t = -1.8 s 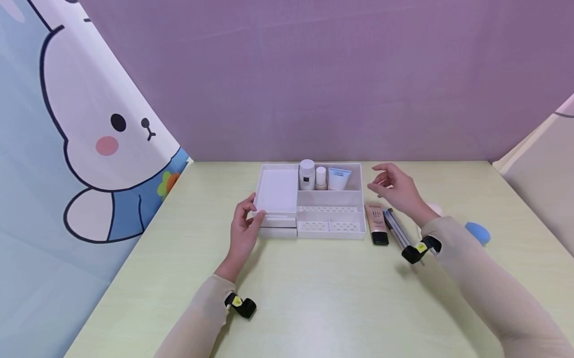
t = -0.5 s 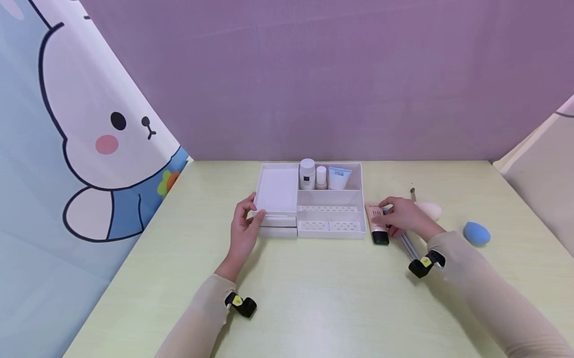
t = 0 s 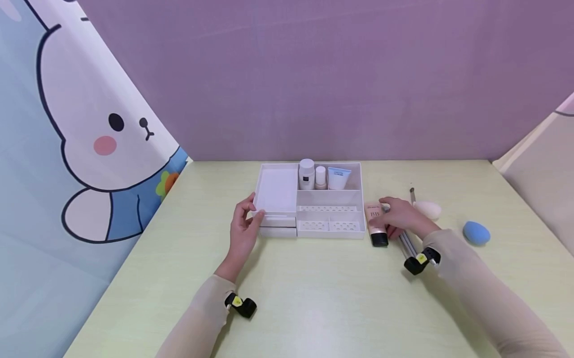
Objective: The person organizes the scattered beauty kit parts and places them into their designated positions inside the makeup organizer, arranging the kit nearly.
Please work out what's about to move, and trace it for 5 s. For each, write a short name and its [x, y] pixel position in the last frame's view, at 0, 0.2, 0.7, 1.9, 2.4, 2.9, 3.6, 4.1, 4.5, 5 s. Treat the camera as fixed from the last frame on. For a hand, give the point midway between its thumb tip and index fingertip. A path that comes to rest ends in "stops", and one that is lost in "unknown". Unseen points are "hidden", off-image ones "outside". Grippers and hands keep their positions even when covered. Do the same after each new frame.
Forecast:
beige BB cream tube with black cap: [376, 224] [376, 224] [376, 224] [378, 198] [373, 189] [368, 177] [361, 167] [358, 168] stops
right hand: [374, 212] [373, 212] [372, 210] [380, 185] [377, 176] [372, 167] [366, 159] [362, 158] [362, 161] [361, 163]

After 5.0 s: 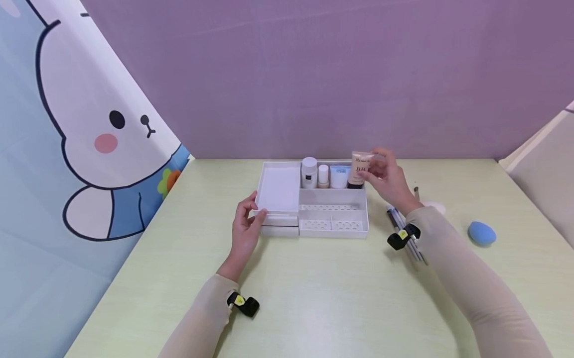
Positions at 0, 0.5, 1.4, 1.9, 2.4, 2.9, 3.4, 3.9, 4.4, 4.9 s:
beige BB cream tube with black cap: [360, 170] [357, 176] [355, 181] stops
right hand: [365, 162] [364, 170] [362, 176] [362, 177] [375, 177] [392, 178] [409, 182] [424, 191] [429, 207] [432, 207]

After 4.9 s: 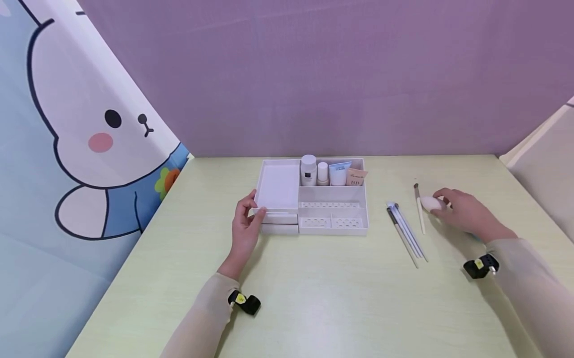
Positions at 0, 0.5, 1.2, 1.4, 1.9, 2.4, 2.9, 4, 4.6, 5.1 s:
pale pink makeup sponge: [432, 204] [431, 203] [414, 199] [408, 200] [392, 205] [371, 212] [349, 222] [318, 218] [315, 220] [312, 220]
right hand: [432, 204] [431, 204] [415, 202] [409, 203] [393, 209] [372, 216] [351, 224] [319, 220] stops

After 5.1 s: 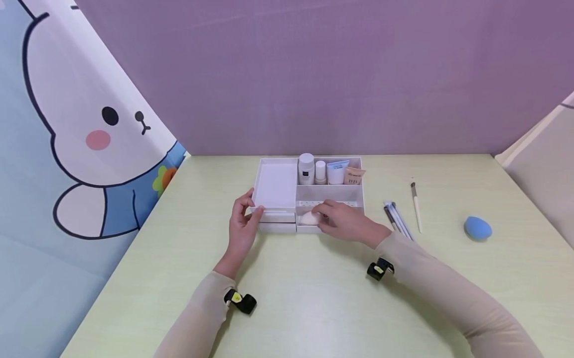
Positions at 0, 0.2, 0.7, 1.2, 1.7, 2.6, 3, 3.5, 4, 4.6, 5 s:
blue makeup sponge: [478, 228] [478, 228] [478, 228] [478, 228] [478, 228] [478, 228] [479, 228] [482, 226] [480, 225] [450, 218] [434, 219]
right hand: [316, 220] [316, 219] [334, 213] [367, 208] [405, 205] [459, 211] [473, 220] [477, 224] [474, 223] [442, 219] [426, 220]

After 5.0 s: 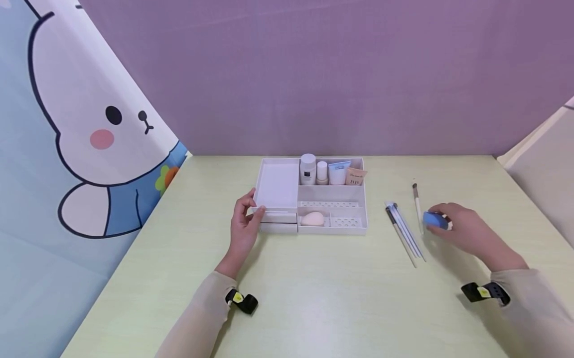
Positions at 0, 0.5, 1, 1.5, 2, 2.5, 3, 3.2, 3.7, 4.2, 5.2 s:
blue makeup sponge: [435, 221] [420, 222] [404, 226] [394, 230] [382, 235] [378, 234] [359, 225] [355, 221] [348, 219] stops
right hand: [427, 222] [412, 223] [398, 227] [388, 231] [376, 238] [372, 237] [356, 228] [352, 223] [344, 220] [344, 222] [371, 203]

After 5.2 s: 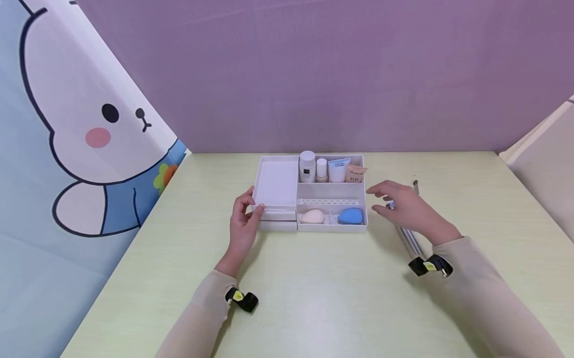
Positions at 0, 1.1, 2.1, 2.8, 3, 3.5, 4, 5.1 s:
white-handled makeup brush: [419, 203] [419, 203] [419, 210] [421, 210] [420, 207] [405, 190] [388, 186] [350, 195]
right hand: [371, 200] [409, 194] [419, 208] [418, 208] [417, 204] [403, 189] [386, 185] [350, 193]

